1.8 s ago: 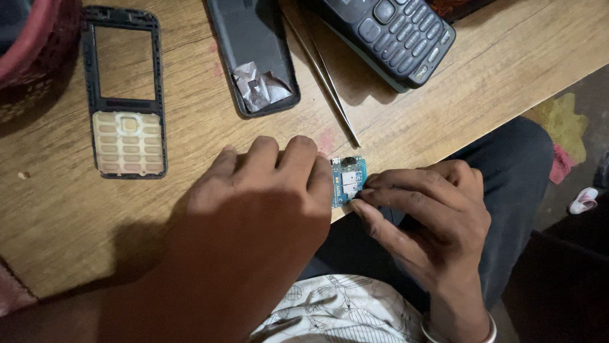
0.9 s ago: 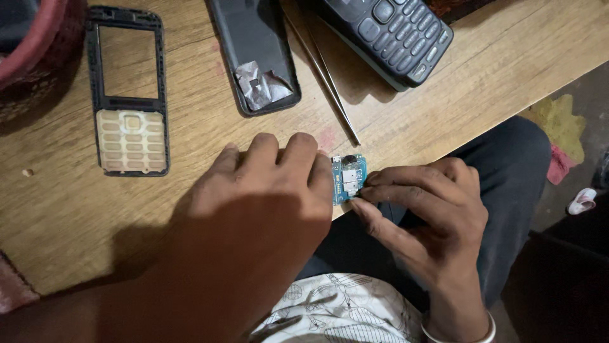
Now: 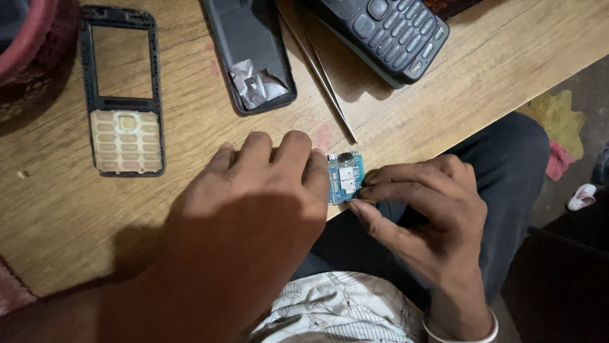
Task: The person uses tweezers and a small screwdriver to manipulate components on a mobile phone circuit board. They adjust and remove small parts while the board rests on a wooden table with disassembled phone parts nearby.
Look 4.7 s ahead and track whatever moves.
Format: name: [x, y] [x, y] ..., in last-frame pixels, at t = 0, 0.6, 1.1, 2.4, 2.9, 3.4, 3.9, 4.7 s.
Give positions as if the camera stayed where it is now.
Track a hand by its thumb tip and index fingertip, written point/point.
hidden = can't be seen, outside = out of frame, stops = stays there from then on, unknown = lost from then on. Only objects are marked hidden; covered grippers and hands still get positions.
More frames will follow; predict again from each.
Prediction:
right hand: [352, 212]/[367, 193] [351, 208]/[366, 192] [351, 205]/[365, 188] [352, 191]/[366, 176] [352, 194]/[366, 180] [352, 193]/[369, 179] [350, 191]/[365, 176] [348, 176]/[366, 164]

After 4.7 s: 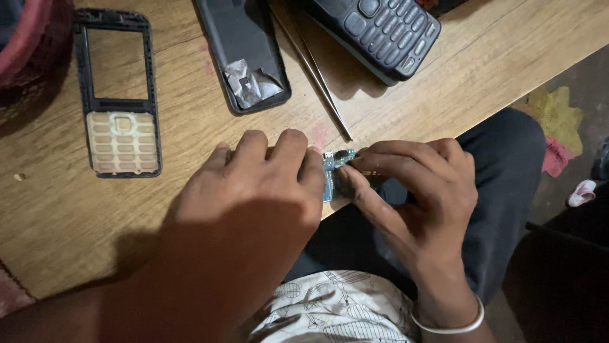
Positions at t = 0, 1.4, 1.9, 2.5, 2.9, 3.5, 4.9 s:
left hand: [284, 200]/[300, 151] [287, 199]/[304, 150] [287, 198]/[303, 152] [290, 195]/[307, 149] [291, 191]/[308, 147] [290, 191]/[307, 148] [294, 189]/[311, 148]

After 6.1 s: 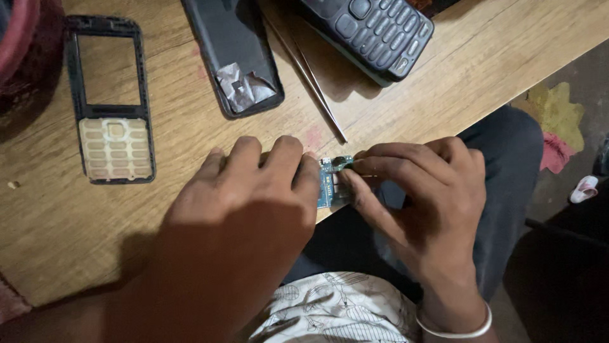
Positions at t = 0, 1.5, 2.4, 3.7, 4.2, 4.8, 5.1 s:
small gold screwdriver: [372, 176] [370, 173] [489, 177] [375, 228] stops
left hand: [290, 197]/[303, 155] [284, 198]/[297, 154] [293, 228]/[306, 176] [280, 202]/[275, 179] [274, 199]/[275, 186] [273, 200]/[275, 182] [271, 202]/[277, 181]
right hand: [345, 178]/[359, 169] [344, 175]/[359, 164] [485, 176]/[478, 136] [340, 204]/[360, 196] stops

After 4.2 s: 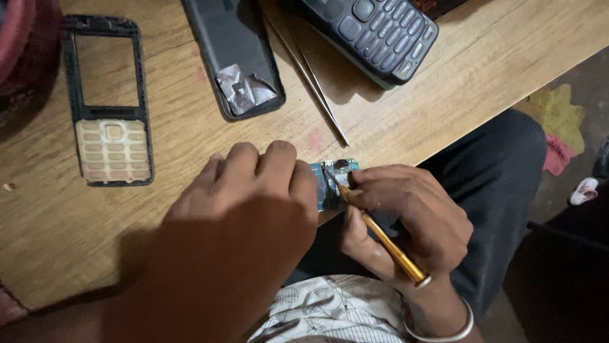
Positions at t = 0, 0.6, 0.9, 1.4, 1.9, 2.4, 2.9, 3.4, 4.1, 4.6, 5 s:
small gold screwdriver: [378, 232] [377, 228] [377, 230] [396, 223] [385, 220] [406, 222] [390, 228] [387, 231] [384, 237] [377, 245] [355, 260]
left hand: [272, 201]/[274, 188] [272, 201]/[274, 184] [269, 204]/[276, 182] [283, 199]/[283, 177] [286, 203]/[283, 180] [274, 213]/[275, 186] [274, 220]/[277, 183] [279, 207]/[279, 179] [279, 205]/[278, 179] [280, 215]/[279, 184] [281, 211]/[284, 184]
right hand: [343, 205]/[362, 197] [344, 204]/[362, 196] [341, 202]/[358, 197] [360, 197]/[376, 185] [346, 194]/[366, 186] [366, 195]/[381, 185] [356, 213]/[371, 202] [350, 215]/[365, 202] [348, 216]/[362, 205] [344, 217]/[358, 212] [336, 227]/[346, 225]

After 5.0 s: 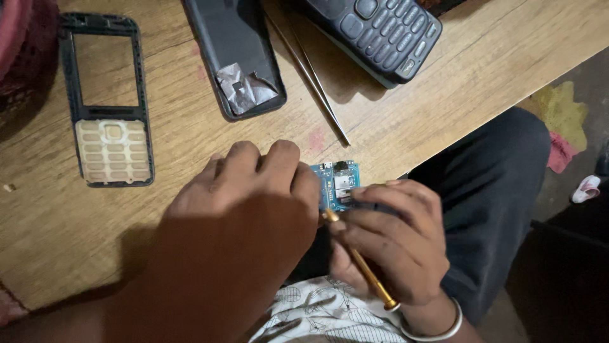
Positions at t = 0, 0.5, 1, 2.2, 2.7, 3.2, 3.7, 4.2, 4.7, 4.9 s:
small gold screwdriver: [358, 257] [385, 216] [396, 201] [391, 179] [390, 178] [387, 185] [388, 183] [387, 205] [362, 227] [354, 226]
left hand: [283, 208]/[287, 181] [276, 210]/[279, 180] [279, 201]/[278, 176] [277, 206]/[282, 176] [282, 198]/[282, 176] [286, 203]/[292, 171] [291, 201]/[297, 175] [287, 207]/[284, 181] [298, 200]/[292, 173] [297, 207]/[291, 179]
right hand: [339, 225]/[348, 222] [359, 221]/[384, 213] [387, 208]/[406, 196] [393, 184]/[401, 178] [395, 183]/[401, 179] [392, 186]/[400, 187] [395, 190]/[401, 185] [392, 213]/[398, 203] [365, 247]/[375, 225] [355, 252]/[364, 224]

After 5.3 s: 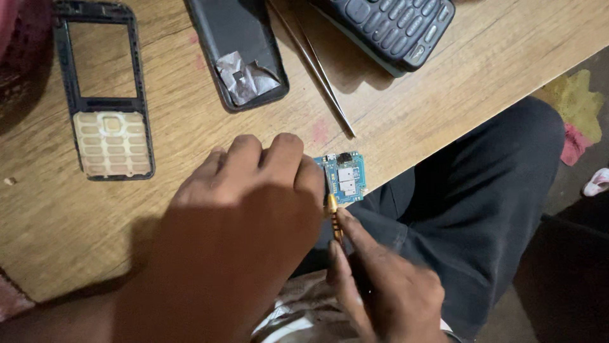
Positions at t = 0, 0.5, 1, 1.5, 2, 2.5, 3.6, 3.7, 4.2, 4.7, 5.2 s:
small gold screwdriver: [338, 231] [346, 211] [344, 280] [460, 249] [401, 225] [394, 234] [397, 225] [388, 230] [387, 231] [394, 230] [399, 226]
left hand: [299, 192]/[289, 173] [293, 195]/[294, 169] [286, 198]/[283, 176] [290, 213]/[312, 166] [299, 221]/[306, 170] [301, 213]/[305, 169] [297, 209]/[303, 169] [298, 210]/[304, 169] [297, 213]/[303, 170] [298, 211]/[304, 169] [302, 205]/[310, 166]
right hand: [338, 252]/[348, 211] [354, 246]/[355, 198] [365, 303]/[339, 269] [469, 276]/[439, 236] [378, 207]/[395, 198] [368, 212]/[387, 200] [374, 199]/[390, 197] [369, 201]/[387, 199] [368, 201]/[384, 200] [373, 198]/[389, 196] [368, 196]/[387, 194]

